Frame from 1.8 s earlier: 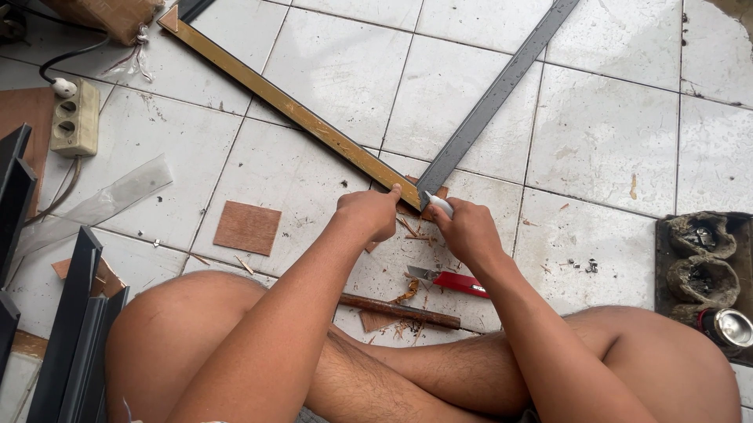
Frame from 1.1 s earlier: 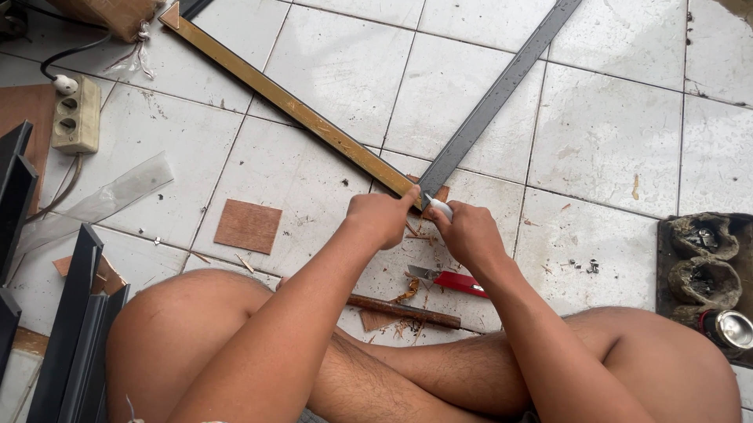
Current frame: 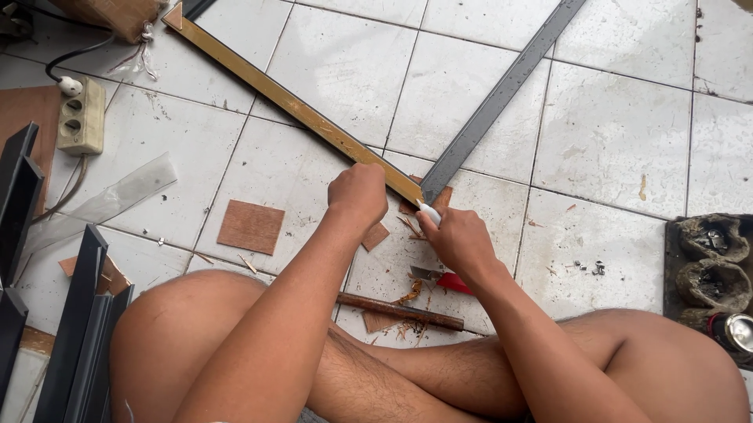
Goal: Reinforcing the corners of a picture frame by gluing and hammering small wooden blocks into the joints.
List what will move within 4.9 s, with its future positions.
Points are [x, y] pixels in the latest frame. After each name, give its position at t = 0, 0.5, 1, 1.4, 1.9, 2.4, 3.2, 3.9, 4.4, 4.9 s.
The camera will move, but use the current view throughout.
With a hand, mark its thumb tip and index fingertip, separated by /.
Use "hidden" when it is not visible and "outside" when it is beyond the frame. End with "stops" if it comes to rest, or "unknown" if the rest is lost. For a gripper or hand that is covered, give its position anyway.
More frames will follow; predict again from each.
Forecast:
small white glue bottle: [429, 213] [428, 210] [444, 210] [470, 201] [468, 197] [471, 194] [458, 208] [449, 211] [451, 209] [445, 223]
small triangular wooden block: hidden [396, 195] [407, 177] [424, 195] stops
left hand: [365, 196]/[371, 202] [375, 191]/[385, 194] [389, 178]/[394, 170] [406, 192]/[416, 186] [412, 201]/[414, 193] [414, 201]/[419, 192] [414, 190]/[428, 193] [413, 194]/[427, 193] [413, 195]/[427, 193] [413, 188]/[422, 197]
right hand: [421, 216]/[434, 230] [419, 212]/[431, 228] [432, 210]/[443, 225] [459, 196]/[454, 216] [454, 193]/[451, 210] [460, 189]/[455, 204] [446, 210]/[453, 215] [440, 216]/[449, 217] [443, 213]/[452, 217] [437, 224]/[446, 226]

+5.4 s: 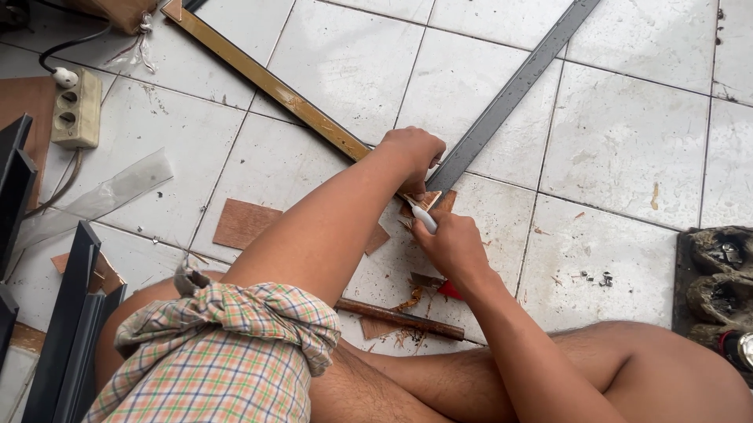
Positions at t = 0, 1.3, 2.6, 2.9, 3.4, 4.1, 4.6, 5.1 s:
small white glue bottle: [424, 217] [519, 203] stops
left hand: [419, 197]/[426, 175] [417, 194]/[419, 197] [402, 214]/[429, 194] [404, 216]/[429, 194] [405, 217]/[432, 193] [404, 204]/[401, 187] [399, 229]/[409, 193] [363, 208]/[354, 236]
right hand: [419, 222]/[424, 222] [510, 208]/[518, 197] [431, 246]/[432, 204] [431, 240]/[436, 201] [437, 229]/[440, 195] [447, 207]/[451, 184] [437, 240]/[429, 193] [485, 221]/[489, 257]

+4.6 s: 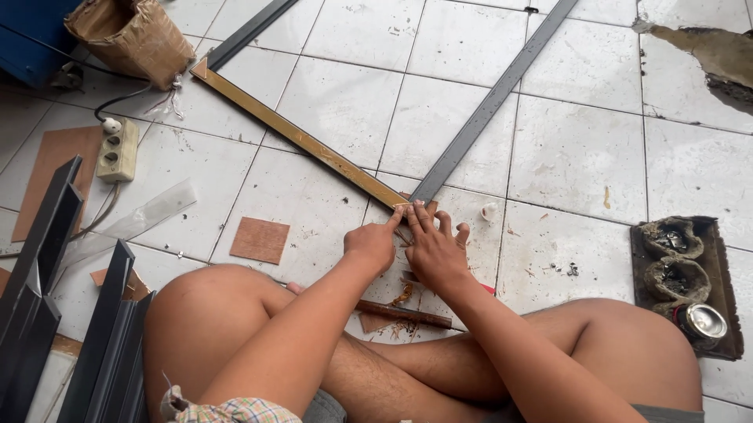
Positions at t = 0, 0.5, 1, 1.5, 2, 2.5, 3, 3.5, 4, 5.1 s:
black and gold picture frame: [489, 105] [489, 105] [489, 105] [489, 105] [495, 84] [543, 84] [539, 113] [441, 151] [436, 142] [372, 70]
small triangular wooden block: [407, 208] outside stops
left hand: [388, 243]/[396, 211] [351, 210]/[346, 238] [354, 225]/[363, 233] [418, 219]/[400, 247] [425, 207]/[410, 183] [453, 234]/[443, 217] [376, 219]/[366, 222] [268, 197]/[302, 187] [274, 157]/[267, 153] [395, 67]/[389, 70]
right hand: [420, 248]/[412, 209] [454, 221]/[461, 254] [491, 246]/[477, 252] [462, 228]/[457, 229] [448, 213]/[432, 229] [466, 172]/[459, 174] [441, 154]/[425, 146] [486, 118]/[481, 120] [633, 106]/[635, 102] [487, 161]/[493, 140]

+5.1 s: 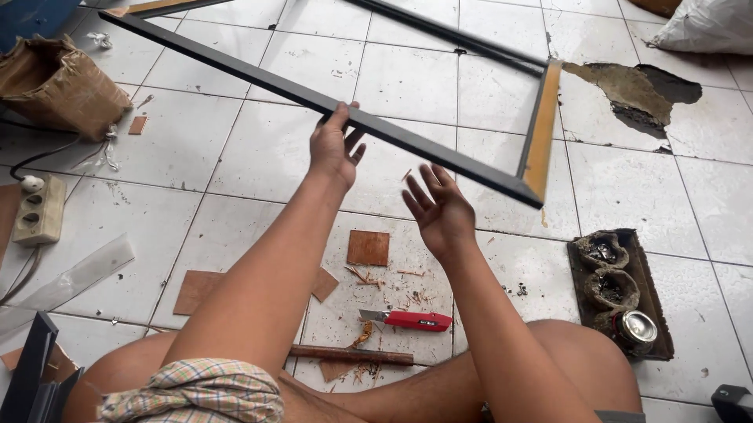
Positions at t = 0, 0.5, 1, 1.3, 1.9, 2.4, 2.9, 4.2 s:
black and gold picture frame: [324, 106] [259, 116] [232, 116] [234, 120] [237, 138] [243, 133] stops
left hand: [345, 103]/[339, 105] [288, 130]/[265, 114] [263, 135]/[254, 134] [271, 144]/[264, 142] [278, 156]/[262, 166] [265, 241]/[289, 290] [318, 234]/[313, 265] [366, 278]/[366, 264]
right hand: [434, 185]/[439, 166] [453, 186]/[454, 172] [407, 174]/[411, 156] [404, 186]/[410, 172] [403, 201]/[418, 200] [539, 211]/[524, 232] [433, 212]/[450, 209] [435, 208]/[457, 187]

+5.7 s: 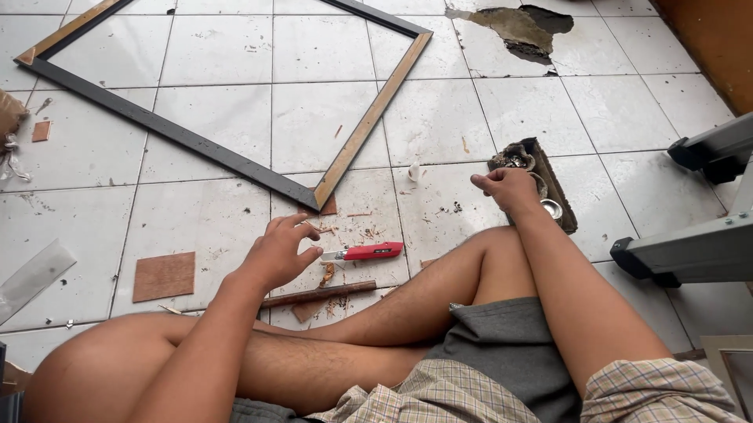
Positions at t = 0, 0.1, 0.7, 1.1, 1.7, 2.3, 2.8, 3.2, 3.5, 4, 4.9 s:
hammer with wooden handle: [312, 295] [312, 295] [312, 295] [312, 295] [312, 295] [312, 295] [312, 295] [312, 295] [312, 295] [285, 295] [332, 205]
left hand: [316, 249]/[315, 242] [318, 253]/[318, 245] [271, 263]/[270, 256] [302, 262]/[300, 252] [309, 250]/[306, 230] [312, 254]/[308, 237] [313, 257]/[309, 239] [308, 257]/[308, 237] [286, 245]/[277, 264] [250, 220]/[249, 239] [317, 256]/[308, 240]
right hand: [474, 181]/[484, 187] [465, 181]/[473, 198] [446, 217]/[452, 220] [364, 206]/[376, 209] [307, 192]/[307, 186] [302, 199]/[297, 176] [302, 201]/[298, 175] [307, 202]/[305, 175] [313, 203]/[316, 210] [277, 304]/[279, 289] [330, 216]/[328, 195]

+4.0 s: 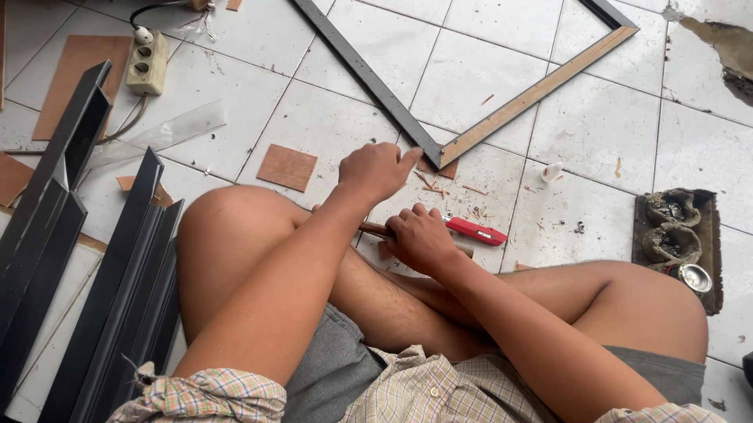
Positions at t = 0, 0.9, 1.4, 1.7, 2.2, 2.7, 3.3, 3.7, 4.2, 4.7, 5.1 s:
hammer with wooden handle: [394, 234] [475, 169] [466, 172] [465, 170] [468, 161] [474, 148] [470, 150] [470, 150] [465, 156] [477, 170] [513, 234]
left hand: [412, 151]/[394, 168] [438, 212]/[432, 194] [440, 215]/[432, 199] [440, 214]/[433, 198] [438, 219]/[427, 202] [447, 220]/[424, 207] [448, 220]/[422, 206] [450, 219]/[420, 207] [450, 221]/[419, 205] [448, 219]/[422, 206] [445, 180]/[434, 195]
right hand: [388, 238]/[392, 226] [474, 179]/[477, 159] [464, 180]/[466, 160] [463, 181]/[465, 159] [469, 172]/[469, 139] [471, 164]/[477, 127] [467, 165]/[473, 130] [470, 167]/[470, 128] [466, 170]/[468, 137] [474, 181]/[474, 170] [520, 226]/[511, 220]

